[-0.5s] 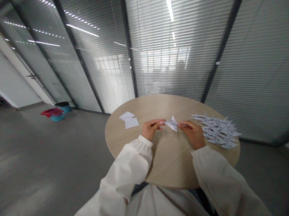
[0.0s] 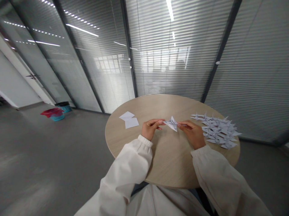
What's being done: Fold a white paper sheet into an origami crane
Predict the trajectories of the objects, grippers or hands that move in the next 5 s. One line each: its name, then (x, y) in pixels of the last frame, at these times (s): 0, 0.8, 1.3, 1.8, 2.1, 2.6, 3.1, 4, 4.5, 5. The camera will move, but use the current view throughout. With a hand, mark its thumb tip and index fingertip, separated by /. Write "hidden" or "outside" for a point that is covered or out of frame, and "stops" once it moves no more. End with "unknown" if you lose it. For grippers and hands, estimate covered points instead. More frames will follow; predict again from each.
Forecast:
partly folded white origami paper: (172, 124) (170, 125) (167, 123) (168, 123) (171, 129) (172, 133) (168, 129) stops
left hand: (163, 121)/(164, 121) (166, 125)/(165, 124) (160, 121)/(162, 121) (159, 119)/(164, 119) (166, 124)/(169, 124) (169, 128)/(172, 128) (164, 123)/(167, 125) (164, 124)/(168, 126) (170, 130)/(165, 118) (168, 130)/(163, 116)
right hand: (178, 125)/(177, 124) (175, 127)/(175, 127) (180, 124)/(180, 124) (182, 123)/(181, 123) (177, 126)/(176, 123) (173, 129)/(171, 129) (173, 129)/(171, 130) (176, 128)/(173, 126) (175, 128)/(173, 123) (173, 131)/(170, 126)

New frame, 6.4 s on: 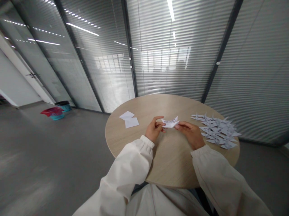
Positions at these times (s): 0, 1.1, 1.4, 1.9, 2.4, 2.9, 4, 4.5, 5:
partly folded white origami paper: (170, 124) (172, 126) (172, 126) (171, 127) (171, 130) (171, 131) (171, 125) (171, 127) (171, 130)
left hand: (165, 125)/(164, 118) (170, 129)/(169, 129) (171, 129)/(170, 125) (168, 128)/(169, 127) (169, 128)/(170, 129) (169, 127)/(168, 124) (166, 128)/(168, 126) (169, 129)/(170, 128) (169, 129)/(171, 130)

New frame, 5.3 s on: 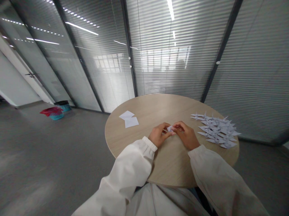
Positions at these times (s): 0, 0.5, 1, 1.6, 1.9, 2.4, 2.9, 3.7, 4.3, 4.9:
left hand: (174, 133)/(172, 129) (169, 130)/(169, 124) (173, 130)/(169, 127) (170, 130)/(170, 127) (171, 131)/(172, 129) (170, 131)/(173, 131) (166, 126)/(169, 129) (169, 128)/(169, 134) (170, 131)/(171, 130) (169, 131)/(171, 132)

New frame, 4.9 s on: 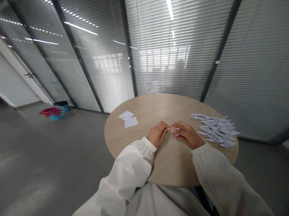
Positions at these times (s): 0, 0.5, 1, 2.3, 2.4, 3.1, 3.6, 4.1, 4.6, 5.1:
right hand: (174, 131)/(172, 127) (173, 132)/(172, 127) (174, 129)/(171, 129) (174, 128)/(171, 130) (174, 127)/(172, 130) (173, 129)/(171, 129) (171, 132)/(171, 127) (170, 133)/(170, 134) (172, 131)/(172, 134) (174, 127)/(174, 130)

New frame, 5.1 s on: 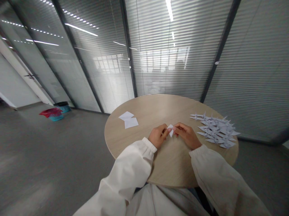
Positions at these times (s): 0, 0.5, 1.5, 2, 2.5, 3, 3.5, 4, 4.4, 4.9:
left hand: (171, 129)/(168, 135) (171, 129)/(168, 135) (172, 130)/(168, 133) (171, 129)/(168, 129) (172, 129)/(169, 131) (173, 134)/(171, 137) (175, 135)/(174, 138) (176, 137)/(174, 141) stops
right hand: (174, 128)/(173, 131) (173, 130)/(172, 134) (169, 136)/(168, 138) (169, 134)/(170, 137) (175, 128)/(174, 129) (175, 128)/(175, 130) (174, 130)/(173, 132) stops

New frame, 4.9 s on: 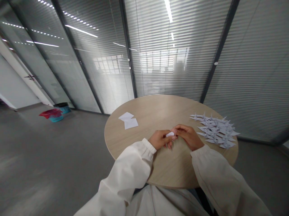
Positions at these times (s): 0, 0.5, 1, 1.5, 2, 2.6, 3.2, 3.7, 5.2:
partly folded white origami paper: (170, 134) (170, 136) (169, 135) (168, 132) (168, 128) (168, 132) (171, 128) (171, 129) (170, 131)
left hand: (176, 138)/(175, 140) (177, 140)/(174, 139) (176, 138)/(174, 137) (175, 134)/(171, 131) (170, 130)/(167, 126) (170, 129)/(167, 125) (171, 130)/(172, 124) (171, 130)/(171, 126) (169, 127)/(170, 130)

